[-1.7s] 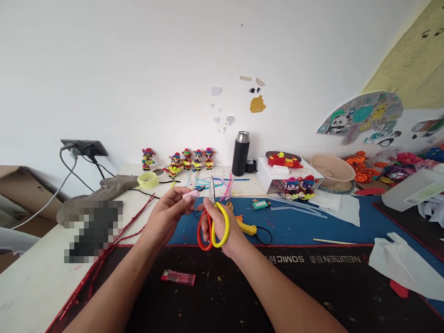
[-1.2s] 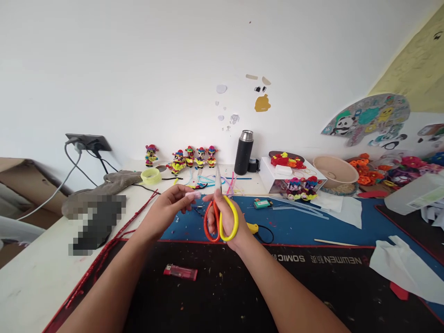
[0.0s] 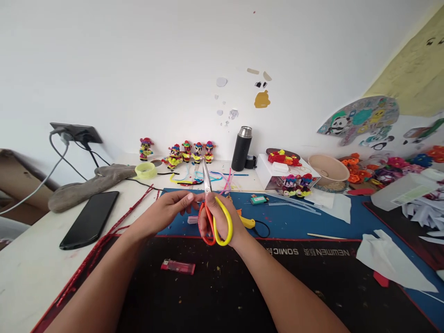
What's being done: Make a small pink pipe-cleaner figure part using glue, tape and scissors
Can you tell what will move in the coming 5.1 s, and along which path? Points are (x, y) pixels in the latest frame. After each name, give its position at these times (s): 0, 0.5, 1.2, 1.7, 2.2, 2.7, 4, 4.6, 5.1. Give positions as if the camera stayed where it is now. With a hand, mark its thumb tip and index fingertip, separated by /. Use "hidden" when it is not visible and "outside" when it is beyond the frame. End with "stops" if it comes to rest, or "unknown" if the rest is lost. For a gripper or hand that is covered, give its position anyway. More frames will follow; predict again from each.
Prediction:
scissors with red and yellow handles: (212, 208) (203, 220) (186, 222) (178, 223) stops
long red pipe cleaner: hidden hidden hidden hidden hidden (138, 220) (189, 206) (195, 196) (186, 194)
right hand: (208, 190)/(192, 202) (191, 212)/(185, 219) (209, 185)/(203, 197) (199, 192)/(197, 206) (196, 197)/(197, 207) (194, 203)/(194, 212) (182, 212)/(184, 218) (196, 196)/(192, 212) (198, 197)/(194, 214)

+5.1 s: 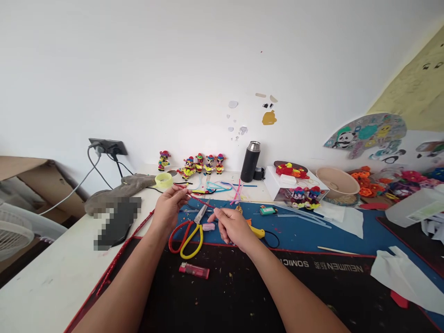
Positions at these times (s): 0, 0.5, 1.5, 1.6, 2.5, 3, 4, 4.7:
long red pipe cleaner: (204, 203) (198, 200) (197, 201) (199, 200) (202, 201) (195, 204) (184, 201) (174, 202)
left hand: (190, 188)/(184, 189) (175, 180)/(177, 181) (170, 179)/(172, 181) (175, 178)/(177, 179) (203, 195)/(200, 198) (181, 186)/(180, 185) (154, 176)/(153, 180) (142, 176)/(142, 178)
right hand: (213, 206)/(208, 222) (212, 206)/(208, 221) (215, 210)/(211, 222) (217, 206)/(213, 219) (208, 212)/(207, 227) (205, 218)/(205, 233) (208, 215)/(205, 229) (207, 223)/(204, 235)

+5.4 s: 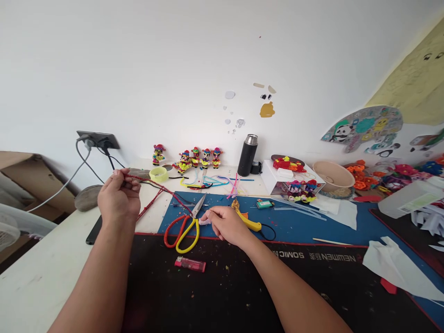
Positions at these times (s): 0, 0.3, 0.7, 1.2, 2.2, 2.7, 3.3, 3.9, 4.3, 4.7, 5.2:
long red pipe cleaner: (168, 191) (167, 194) (170, 192) (172, 192) (170, 193) (168, 192) (167, 191) (170, 195) (170, 195) (175, 191) (135, 228)
left hand: (121, 172)/(121, 172) (124, 173)/(124, 173) (131, 173)/(130, 172) (135, 171)/(130, 174) (130, 173)/(130, 174) (132, 170)/(130, 174) (131, 173)/(132, 173) (131, 173)/(128, 174) (129, 170)/(129, 172) (138, 170)/(142, 169) (137, 170)/(138, 166)
right hand: (208, 212)/(201, 222) (205, 206)/(203, 213) (201, 210)/(199, 218) (201, 213)/(200, 221) (198, 220)/(200, 225) (194, 224)/(197, 227) (193, 228)/(194, 232) (202, 220)/(208, 227) (201, 221)/(208, 227) (201, 221)/(206, 228) (196, 222)/(197, 232)

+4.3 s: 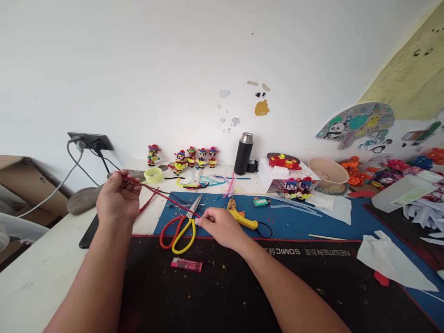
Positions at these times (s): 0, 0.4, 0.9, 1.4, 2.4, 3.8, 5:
long red pipe cleaner: (164, 196) (170, 191) (129, 231) (160, 214) hidden hidden hidden
left hand: (121, 172)/(121, 174) (131, 172)/(135, 170) (130, 171)/(131, 167) (182, 185)/(180, 180) (207, 206)/(203, 209) (208, 207)/(197, 213) (207, 207)/(197, 214)
right hand: (197, 221)/(204, 227) (197, 222)/(202, 228) (192, 222)/(193, 232) (198, 208)/(199, 218) (206, 200)/(206, 205) (206, 212)/(207, 215) (205, 216)/(208, 217)

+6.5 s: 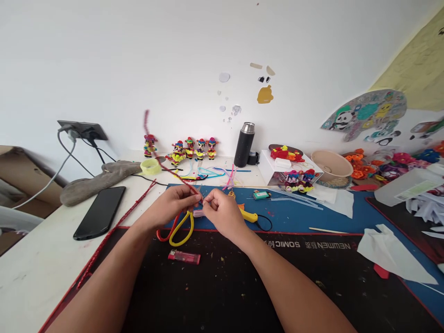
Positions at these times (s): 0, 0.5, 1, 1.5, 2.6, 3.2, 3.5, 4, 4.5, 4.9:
long red pipe cleaner: (166, 169) (143, 178) (156, 172) (169, 172) (151, 167) (168, 168) (167, 158) (160, 165) (147, 163) (154, 161)
left hand: (205, 197)/(200, 203) (201, 205)/(198, 209) (199, 202)/(194, 209) (198, 190)/(192, 202) (203, 197)/(198, 200) (202, 196)/(199, 199) (204, 195)/(197, 203) (205, 195)/(197, 205) (208, 191)/(196, 200) (209, 196)/(197, 202)
right hand: (204, 205)/(207, 207) (202, 212)/(204, 213) (203, 212)/(203, 213) (201, 213)/(203, 214) (203, 200)/(204, 203) (206, 197)/(208, 201) (205, 203)/(208, 204) (205, 208)/(207, 209) (205, 197)/(206, 200) (207, 194)/(210, 198)

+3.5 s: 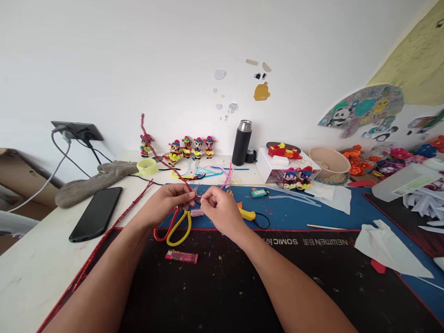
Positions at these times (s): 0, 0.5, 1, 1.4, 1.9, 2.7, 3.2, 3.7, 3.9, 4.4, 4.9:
long red pipe cleaner: (162, 157) (155, 164) (141, 163) (148, 161) (133, 179) (128, 182) (140, 170) (160, 160) (140, 169) (139, 168) (143, 170)
right hand: (201, 202)/(205, 204) (202, 207)/(204, 208) (201, 196)/(203, 199) (204, 193)/(206, 197) (202, 206)/(205, 207) (203, 193)/(206, 196) (203, 198)/(207, 200) (202, 204)/(206, 205) (201, 200)/(204, 202) (202, 193)/(205, 197) (205, 194)/(207, 197)

